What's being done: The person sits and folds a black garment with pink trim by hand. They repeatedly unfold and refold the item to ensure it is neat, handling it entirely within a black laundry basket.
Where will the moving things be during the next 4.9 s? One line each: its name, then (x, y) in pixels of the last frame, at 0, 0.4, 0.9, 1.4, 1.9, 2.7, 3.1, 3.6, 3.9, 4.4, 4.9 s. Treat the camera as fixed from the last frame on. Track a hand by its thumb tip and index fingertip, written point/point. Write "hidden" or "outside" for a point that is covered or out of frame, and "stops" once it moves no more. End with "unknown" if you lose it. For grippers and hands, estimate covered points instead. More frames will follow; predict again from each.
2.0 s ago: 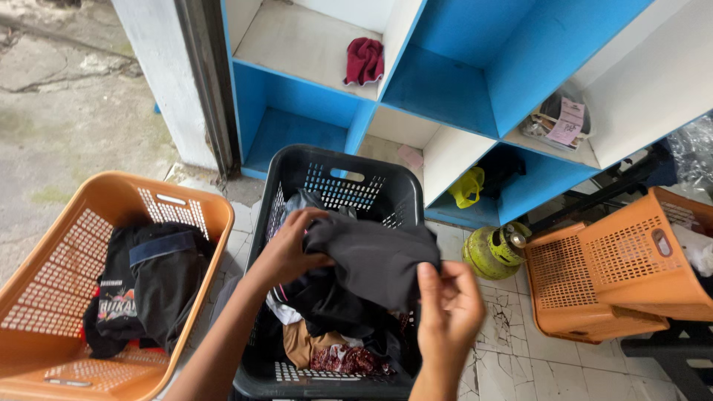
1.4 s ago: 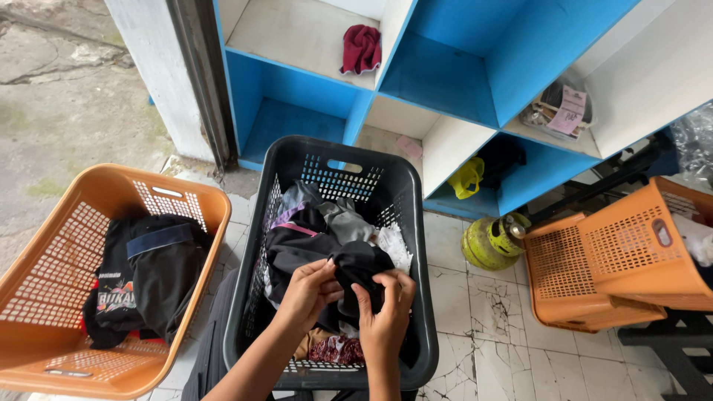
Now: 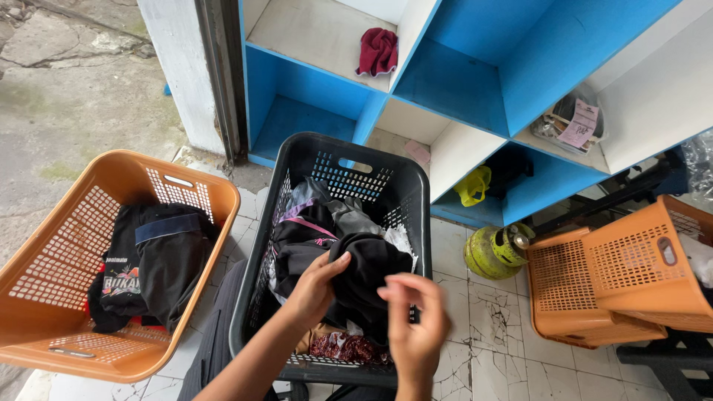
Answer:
black garment with pink and white trim: (351, 273) (345, 271) (381, 249) (364, 223) (346, 248) (351, 243) (352, 242) (358, 248) (352, 245) (349, 241) (357, 255)
left hand: (343, 253)/(358, 249) (374, 300)/(378, 270) (342, 273)/(335, 229) (324, 147)/(323, 131) (323, 260)/(316, 235) (348, 253)/(350, 264) (322, 258)/(325, 254) (333, 263)/(345, 276) (317, 242)/(329, 255) (345, 277)/(349, 254) (345, 310)/(352, 273)
right hand: (395, 285)/(401, 281) (375, 293)/(371, 293) (607, 212)/(597, 197) (637, 264)/(628, 250) (322, 319)/(344, 298) (397, 265)/(391, 264) (425, 272)/(417, 269) (390, 267)/(390, 274) (377, 269)/(374, 274) (353, 294)/(357, 275) (403, 279)/(400, 282)

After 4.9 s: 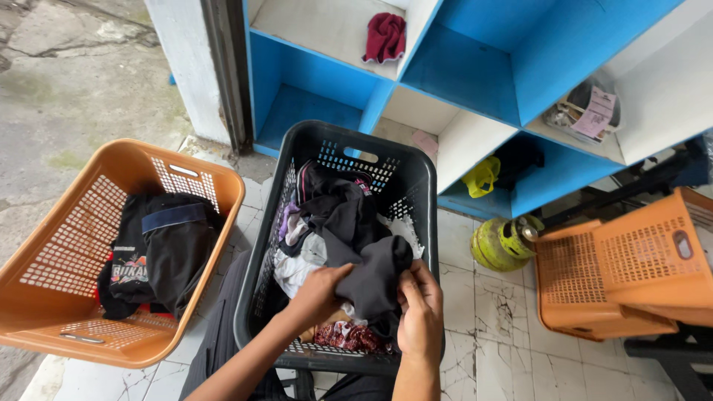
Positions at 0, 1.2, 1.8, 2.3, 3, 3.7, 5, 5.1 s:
black garment with pink and white trim: (356, 245) (351, 234) (361, 253) (322, 227) (367, 249) (345, 265) (373, 270) (364, 263)
left hand: (346, 301)/(352, 263) (346, 254)/(364, 247) (360, 319)/(364, 287) (231, 227)/(228, 217) (368, 275)/(362, 234) (344, 242)/(352, 240) (348, 262)/(348, 201) (347, 245)/(339, 192)
right hand: (404, 269)/(400, 272) (388, 287)/(409, 279) (471, 311)/(461, 314) (406, 280)/(409, 277) (548, 371)/(526, 370) (361, 313)/(396, 263) (494, 186)/(510, 171) (546, 221)/(571, 216)

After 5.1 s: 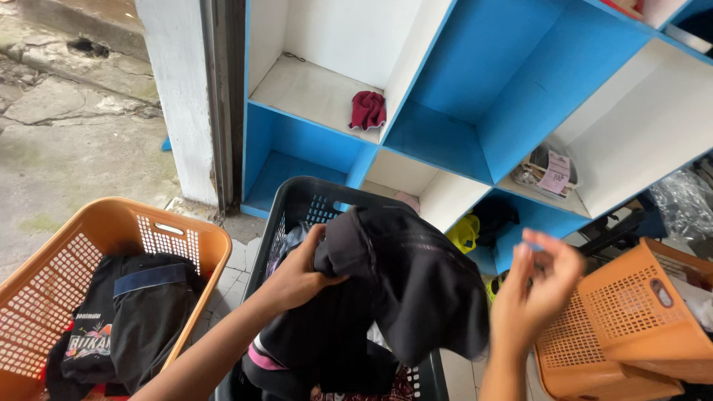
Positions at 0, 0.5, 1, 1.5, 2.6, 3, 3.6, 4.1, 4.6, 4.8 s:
black garment with pink and white trim: (362, 295) (332, 290) (367, 292) (393, 314) (316, 297) (339, 301) (332, 318) (339, 307) (338, 305) (342, 301)
left hand: (346, 278)/(337, 229) (316, 262)/(337, 221) (316, 233)/(326, 233) (375, 269)/(379, 248) (333, 190)/(354, 196) (353, 241)/(340, 205) (349, 215)/(358, 230) (344, 207)/(362, 220) (367, 287)/(351, 258) (354, 273)/(336, 259)
right hand: (523, 246)/(543, 240) (403, 270)/(398, 252) (477, 230)/(449, 218) (489, 222)/(477, 216) (338, 276)/(338, 276) (430, 223)/(425, 234) (354, 280)/(359, 276) (359, 281)/(362, 277) (388, 256)/(387, 261) (418, 243)/(414, 247)

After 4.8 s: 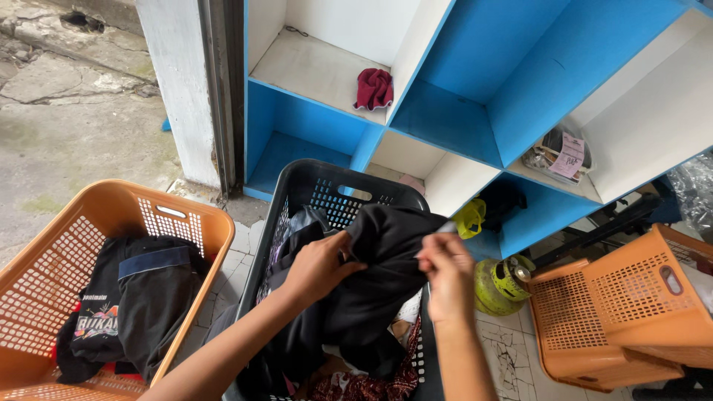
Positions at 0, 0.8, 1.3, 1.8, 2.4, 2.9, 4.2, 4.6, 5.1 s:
black garment with pink and white trim: (351, 295) (348, 291) (342, 297) (394, 245) (353, 273) (345, 264) (384, 259) (349, 266) (364, 276)
left hand: (364, 267)/(345, 251) (343, 227)/(357, 233) (345, 250)/(361, 245) (345, 208)/(344, 188) (357, 265)/(357, 256) (344, 255)/(353, 240) (360, 216)/(370, 182) (368, 301)/(358, 304) (348, 287)/(366, 294)
right hand: (430, 237)/(427, 241) (378, 260)/(390, 261) (367, 284)/(369, 284) (616, 216)/(585, 191) (389, 251)/(384, 241) (394, 257)/(399, 254) (518, 298)/(509, 287) (394, 288)/(390, 294) (377, 326)/(376, 320)

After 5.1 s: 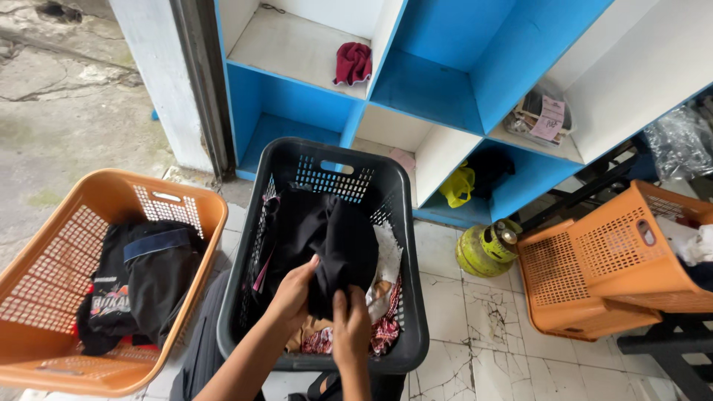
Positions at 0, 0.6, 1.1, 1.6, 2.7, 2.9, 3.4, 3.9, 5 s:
black garment with pink and white trim: (329, 247) (325, 267) (304, 244) (311, 243) (310, 239) (314, 237) (320, 235) (328, 237) (338, 244)
left hand: (314, 259)/(332, 264) (326, 257)/(345, 264) (300, 233)/(317, 236) (341, 310)/(350, 252) (311, 243)/(323, 251) (313, 226)/(327, 233) (354, 236)/(349, 219) (328, 219)/(347, 219) (327, 215)/(315, 212)
right hand: (341, 292)/(342, 287) (401, 270)/(390, 261) (333, 268)/(343, 255) (364, 278)/(362, 263) (332, 264)/(349, 257) (338, 264)/(343, 258) (397, 223)/(393, 223) (397, 230)/(388, 229) (455, 230)/(458, 224)

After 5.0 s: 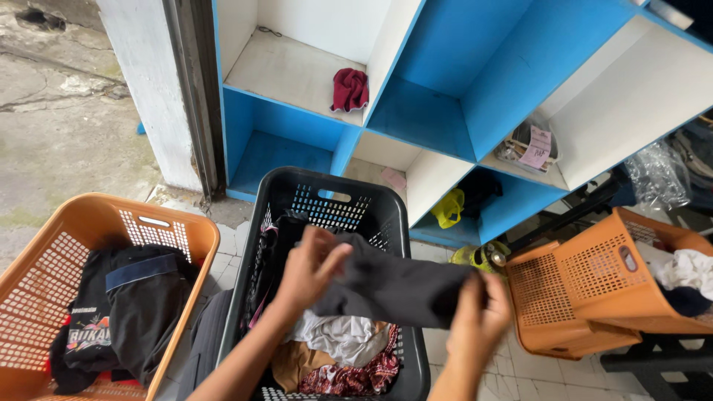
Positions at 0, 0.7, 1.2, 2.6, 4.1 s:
black garment with pink and white trim: (356, 281) (331, 277) (332, 275) (325, 280) (345, 214)
left hand: (344, 249)/(331, 245) (353, 289)/(355, 280) (343, 278)/(355, 265) (325, 274)/(322, 265) (282, 183)/(274, 175)
right hand: (474, 271)/(476, 264) (403, 286)/(389, 286) (412, 292)/(410, 277) (351, 341)/(369, 299) (397, 238)/(421, 221)

